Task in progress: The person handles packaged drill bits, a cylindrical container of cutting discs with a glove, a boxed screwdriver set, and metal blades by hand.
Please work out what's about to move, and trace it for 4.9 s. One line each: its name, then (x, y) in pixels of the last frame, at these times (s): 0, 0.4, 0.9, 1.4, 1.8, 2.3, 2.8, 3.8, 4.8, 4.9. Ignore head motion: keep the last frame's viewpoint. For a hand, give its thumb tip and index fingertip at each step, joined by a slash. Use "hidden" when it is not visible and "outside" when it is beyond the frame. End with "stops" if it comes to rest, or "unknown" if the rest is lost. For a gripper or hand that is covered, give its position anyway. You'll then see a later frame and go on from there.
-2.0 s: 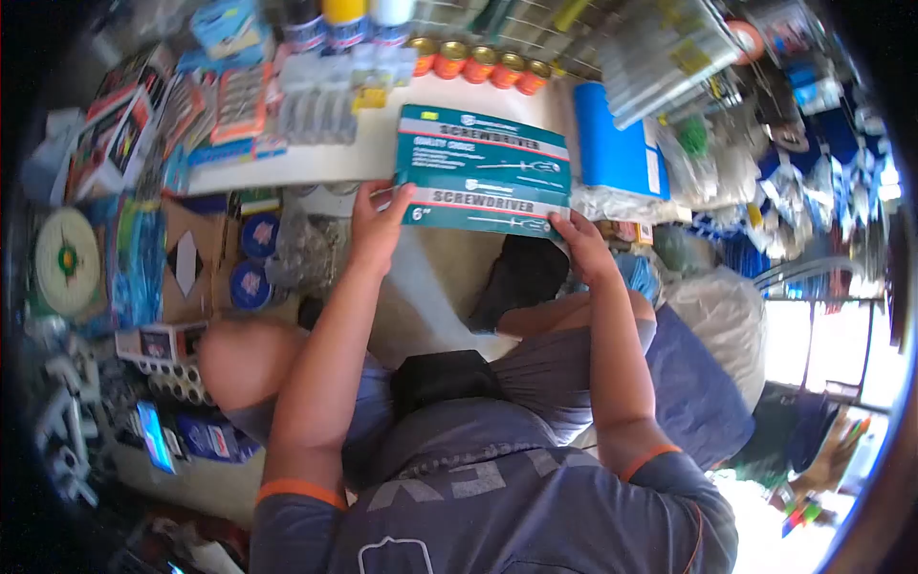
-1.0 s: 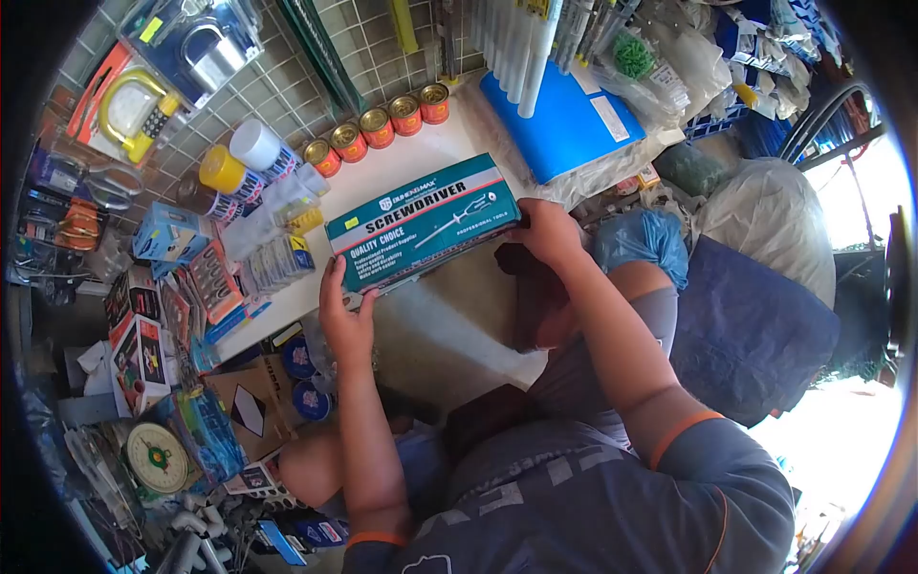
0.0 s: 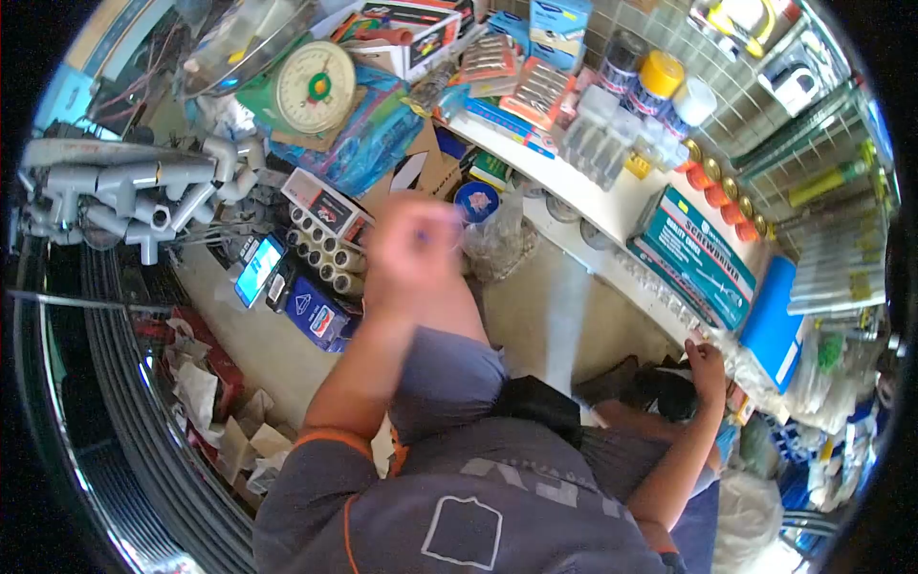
teal screwdriver box: (694, 258) (694, 258) (694, 258) (694, 258) (692, 261) (657, 279) (545, 310) (289, 207) (321, 208) (321, 209)
black glove with white band: (667, 390) (667, 382) (666, 387) (689, 356) (678, 352) (661, 382) (618, 430) (647, 393) (646, 387) (642, 387)
left hand: (451, 213)/(446, 214) (321, 190)/(297, 191) (348, 200)/(301, 192) (411, 204)/(363, 167) (667, 255)/(640, 220) (640, 266)/(609, 245) (528, 333)/(550, 310) (276, 182)/(254, 191) (337, 228)/(281, 215) (366, 240)/(293, 217)
right hand: (690, 343)/(694, 355) (693, 335)/(695, 344) (689, 338)/(698, 338) (728, 326)/(733, 320) (726, 320)/(728, 324) (704, 335)/(688, 319) (649, 419)/(626, 358) (692, 372)/(671, 344) (684, 370)/(662, 342) (681, 368)/(661, 341)

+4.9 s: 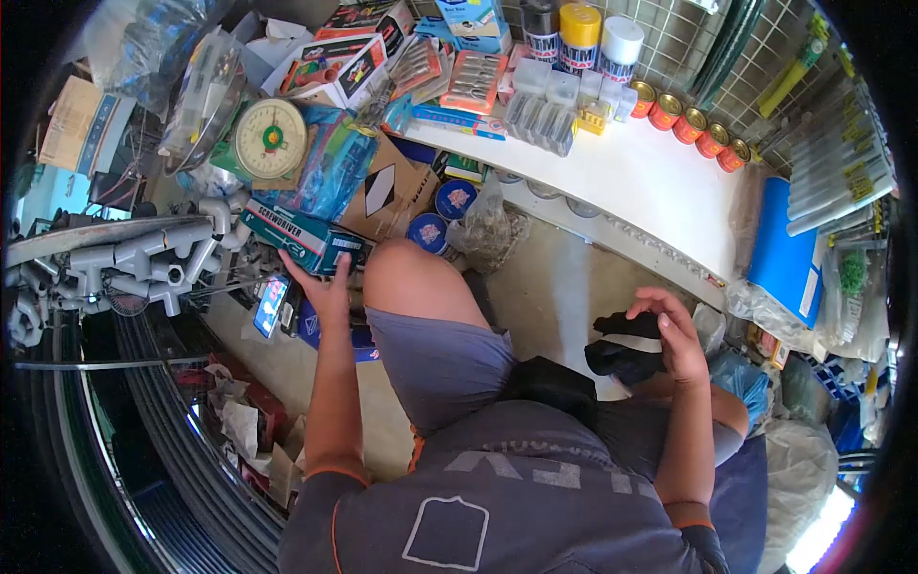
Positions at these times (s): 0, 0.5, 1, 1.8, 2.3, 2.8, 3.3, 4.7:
black glove with white band: (624, 346) (623, 348) (631, 357) hidden hidden hidden (584, 452) (534, 321)
left hand: (343, 256)/(280, 250) (334, 253)/(273, 247) (194, 308)/(148, 308) unknown
right hand: (661, 318)/(639, 294) (651, 315)/(631, 296) (628, 322)/(621, 308) unknown

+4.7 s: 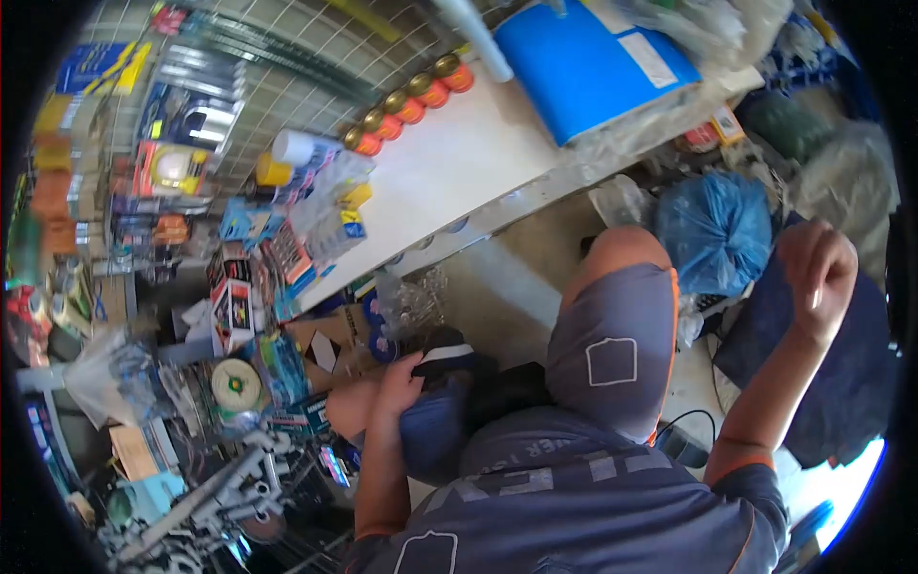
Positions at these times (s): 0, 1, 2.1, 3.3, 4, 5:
black glove with white band: (448, 359) (393, 330) (427, 328) (419, 304) (415, 301) (431, 297)
flat blue blade package: (306, 280) (306, 280) (304, 294) (419, 206) (404, 195) (474, 138)
left hand: (424, 374)/(429, 357) (377, 344)/(373, 328) (426, 300)/(429, 273) (414, 306)/(412, 293) (410, 306)/(408, 297) (414, 307)/(415, 293)
right hand: (813, 301)/(804, 282) outside (331, 293)/(323, 282) (461, 216)/(450, 194) (428, 195)/(416, 172) (444, 188)/(441, 185)

